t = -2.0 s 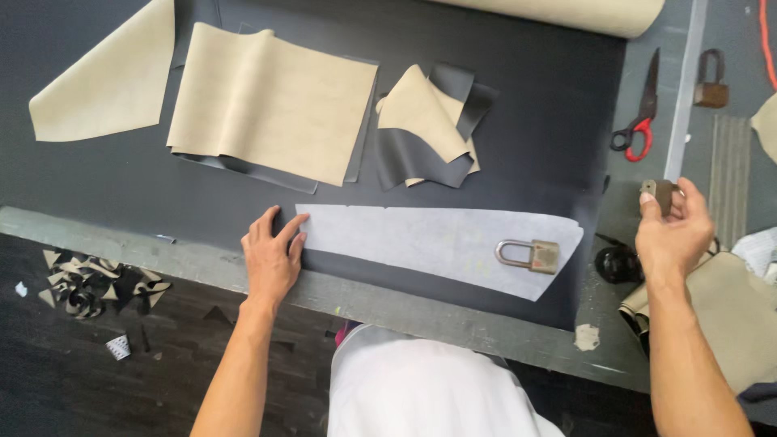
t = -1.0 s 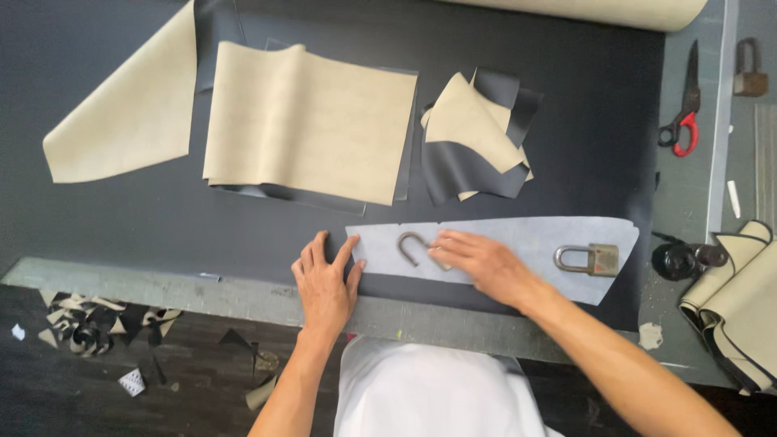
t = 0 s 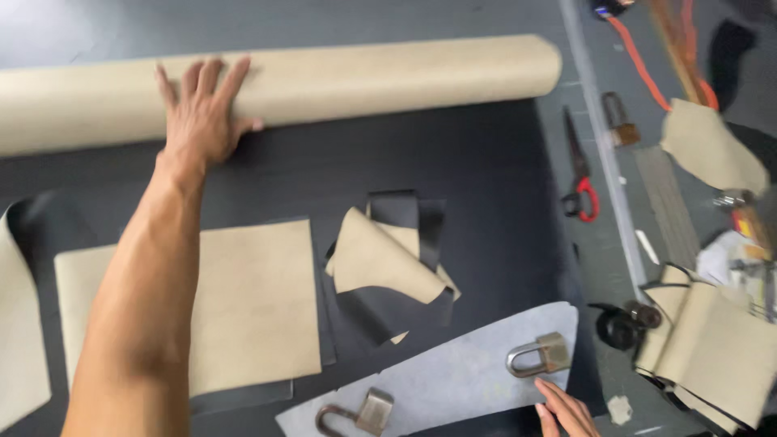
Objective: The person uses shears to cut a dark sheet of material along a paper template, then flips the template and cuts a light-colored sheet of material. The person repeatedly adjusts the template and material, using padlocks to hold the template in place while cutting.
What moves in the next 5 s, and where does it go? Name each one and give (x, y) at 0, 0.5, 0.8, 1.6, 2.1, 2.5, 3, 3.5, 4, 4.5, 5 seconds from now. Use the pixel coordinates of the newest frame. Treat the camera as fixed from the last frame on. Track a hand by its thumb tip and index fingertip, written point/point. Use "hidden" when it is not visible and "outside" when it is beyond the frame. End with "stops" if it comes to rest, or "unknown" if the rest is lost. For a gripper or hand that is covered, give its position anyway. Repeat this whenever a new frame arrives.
white paper template: (449, 379) (449, 379) (449, 379) (449, 379) (449, 379) (449, 379) (449, 379) (449, 379) (449, 379) (449, 379) outside
long beige material roll: (277, 89) (206, 196) (206, 196) (206, 196) (206, 196) (206, 196) (206, 196) (206, 196) hidden hidden hidden
folded rectangular beige sheets: (225, 310) (252, 312) (223, 329) (183, 260) stops
pile of small beige and black cut pieces: (388, 263) (437, 284) (412, 250) (407, 194) stops
triangular beige piece with black backing: (22, 322) (22, 322) (22, 322) (14, 430) outside (53, 336) (153, 188) (153, 188) (153, 188) hidden hidden
black tape measure: (618, 328) (618, 328) (618, 328) (618, 328) (618, 328) (618, 328) (618, 328) (696, 398) (703, 255) (677, 265) (677, 265)
left hand: (260, 121)/(244, 58) (310, 352)/(257, 323) (297, 382)/(236, 354) (109, 384)/(39, 414) outside unknown
right hand: (538, 397)/(536, 374) (428, 355)/(427, 306) (413, 312)/(409, 271) (538, 348)/(543, 331) (551, 331)/(552, 309) (596, 407)/(594, 389) (640, 429)/(643, 415) (628, 350)/(625, 336) (627, 205)/(623, 198) (586, 272)/(582, 263) (571, 346)/(581, 330)

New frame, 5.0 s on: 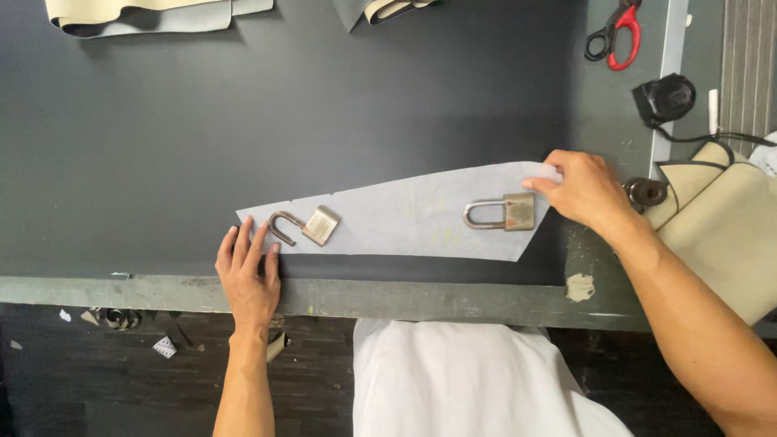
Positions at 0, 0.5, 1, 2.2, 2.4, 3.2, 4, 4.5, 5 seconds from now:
white paper template: (407, 218) (414, 218) (423, 209) (423, 203) (423, 203) (423, 203) (398, 213) stops
shears with red and black handles: (618, 29) (618, 29) (618, 29) (649, 15) (645, 16) (591, 294) (526, 101) (541, 101) (526, 119)
left hand: (275, 245)/(264, 221) (283, 247)/(271, 223) (282, 247)/(266, 219) (537, 232)/(533, 175) (541, 230)/(543, 172) (485, 184)/(488, 144) (249, 220)/(217, 197) (249, 210)/(214, 190) (242, 213)/(234, 201)
right hand: (528, 184)/(547, 173) (549, 182)/(569, 174) (561, 170)/(580, 154) (628, 48)/(652, 15) (634, 47)/(653, 13) (556, 342)/(565, 313) (520, 156)/(549, 107) (526, 157)/(563, 117) (529, 160)/(547, 129)

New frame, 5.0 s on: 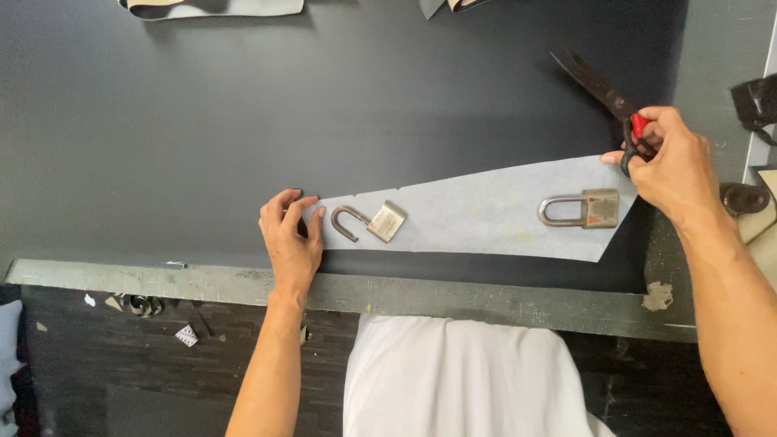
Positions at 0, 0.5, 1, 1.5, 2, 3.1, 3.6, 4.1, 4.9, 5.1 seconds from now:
white paper template: (476, 212) (472, 210) (473, 210) (474, 209) (494, 204) stops
shears with red and black handles: (623, 112) (609, 112) (614, 112) (652, 123) (578, 370) (563, 334) (574, 317) (579, 308) (559, 332) (560, 333)
left hand: (321, 212)/(314, 200) (333, 202)/(316, 198) (333, 198)/(318, 203) (349, 190)/(331, 175) (610, 254)/(656, 197) (598, 256)/(659, 182) (598, 258)/(658, 183) (597, 256)/(660, 181) (596, 255)/(654, 179) (593, 256)/(652, 180)
right hand: (620, 156)/(644, 122) (594, 169)/(635, 123) (593, 169)/(637, 123) (614, 182)/(670, 137) (552, 406)/(557, 389) (524, 357)/(534, 348) (531, 344)/(541, 339) (538, 334)/(547, 329) (518, 356)/(530, 352) (519, 357)/(530, 353)

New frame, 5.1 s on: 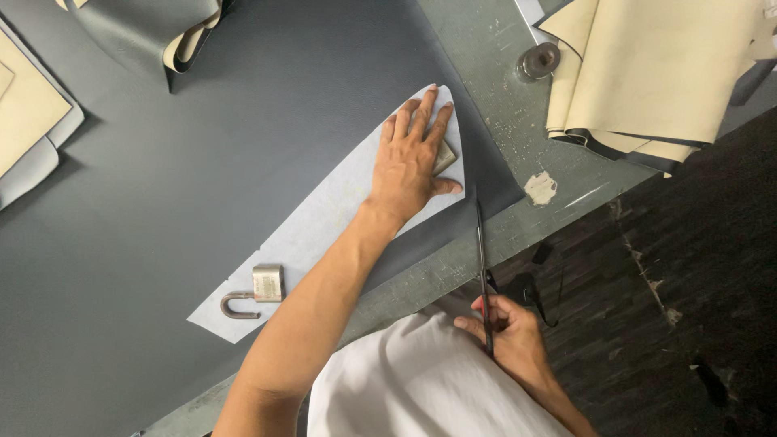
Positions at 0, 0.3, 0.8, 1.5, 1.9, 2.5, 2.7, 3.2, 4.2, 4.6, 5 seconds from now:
shears with red and black handles: (483, 277) (482, 266) (481, 254) (482, 235) (483, 216) (487, 202) (491, 197) (491, 175) (525, 134) (537, 108) (551, 83)
left hand: (454, 198)/(446, 105) (456, 198)/(447, 105) (455, 200)/(448, 106) (455, 200)/(447, 105) (457, 200)/(448, 103) (459, 198)/(451, 102) (459, 197)/(449, 99) (471, 178)/(450, 98) (479, 144)/(457, 82) (477, 136)/(454, 75) (476, 131)/(454, 70)
right hand: (458, 324)/(471, 311) (457, 312)/(471, 300) (455, 300)/(468, 291) (456, 278)/(469, 268) (457, 260)/(471, 251) (463, 244)/(477, 237) (466, 239)/(480, 230) (474, 224)/(485, 214) (524, 180)/(529, 170) (550, 151)/(555, 144) (572, 123)/(574, 115)

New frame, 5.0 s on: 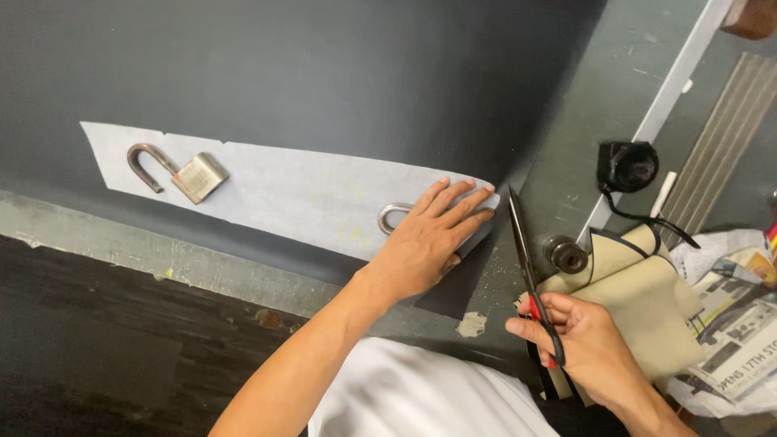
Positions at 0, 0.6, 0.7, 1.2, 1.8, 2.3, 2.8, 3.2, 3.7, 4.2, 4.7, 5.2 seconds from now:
shears with red and black handles: (532, 283) (574, 263) (576, 253) (603, 230) (602, 182) (572, 159) (541, 143) (501, 133) (449, 127) (388, 117) (322, 112) (271, 111)
left hand: (456, 260)/(491, 211) (467, 254)/(497, 207) (468, 253)/(498, 206) (470, 248)/(502, 202) (461, 237)/(470, 169) (466, 236)/(441, 160) (470, 232)/(442, 155) (473, 231)/(443, 155) (478, 230)/(445, 153) (473, 226)/(442, 152) (469, 221)/(439, 148) (466, 219)/(437, 145)
right hand: (514, 325)/(520, 317) (560, 308)/(574, 296) (567, 306)/(580, 288) (607, 284)/(616, 261) (627, 236)/(621, 206) (611, 209)/(607, 180) (572, 190)/(573, 162) (524, 183)/(530, 155) (467, 177)/(479, 146) (408, 164)/(418, 132) (348, 158)/(363, 125) (300, 157)/(313, 127)

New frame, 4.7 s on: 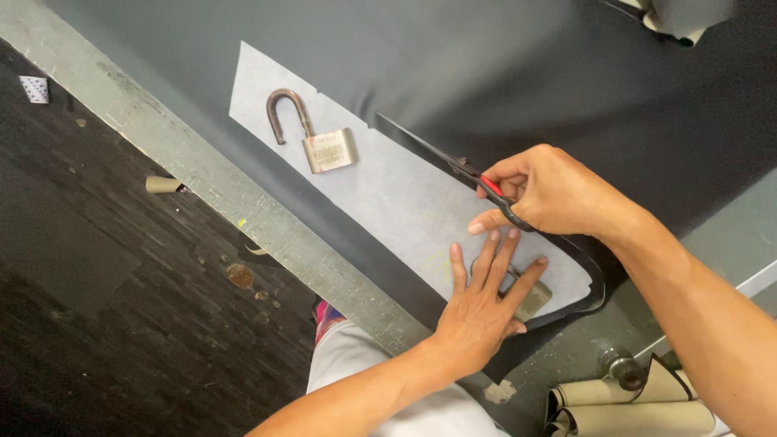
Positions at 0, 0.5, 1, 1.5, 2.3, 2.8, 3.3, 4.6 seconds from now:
shears with red and black handles: (467, 174) (427, 147) (384, 112) (344, 85) (485, 167) (612, 375) (622, 386) (615, 381)
left hand: (521, 331)/(543, 261) (519, 327)/(542, 258) (518, 326)/(540, 258) (515, 330)/(536, 261) (507, 331)/(529, 265) (505, 327)/(575, 296) (504, 335)/(575, 302) (505, 338)/(578, 303)
right hand: (472, 230)/(491, 204) (433, 205)/(450, 180) (391, 174)/(412, 149) (356, 148)/(378, 121) (482, 228)/(506, 199) (609, 429)/(619, 411) (610, 435)/(616, 412) (603, 427)/(619, 414)

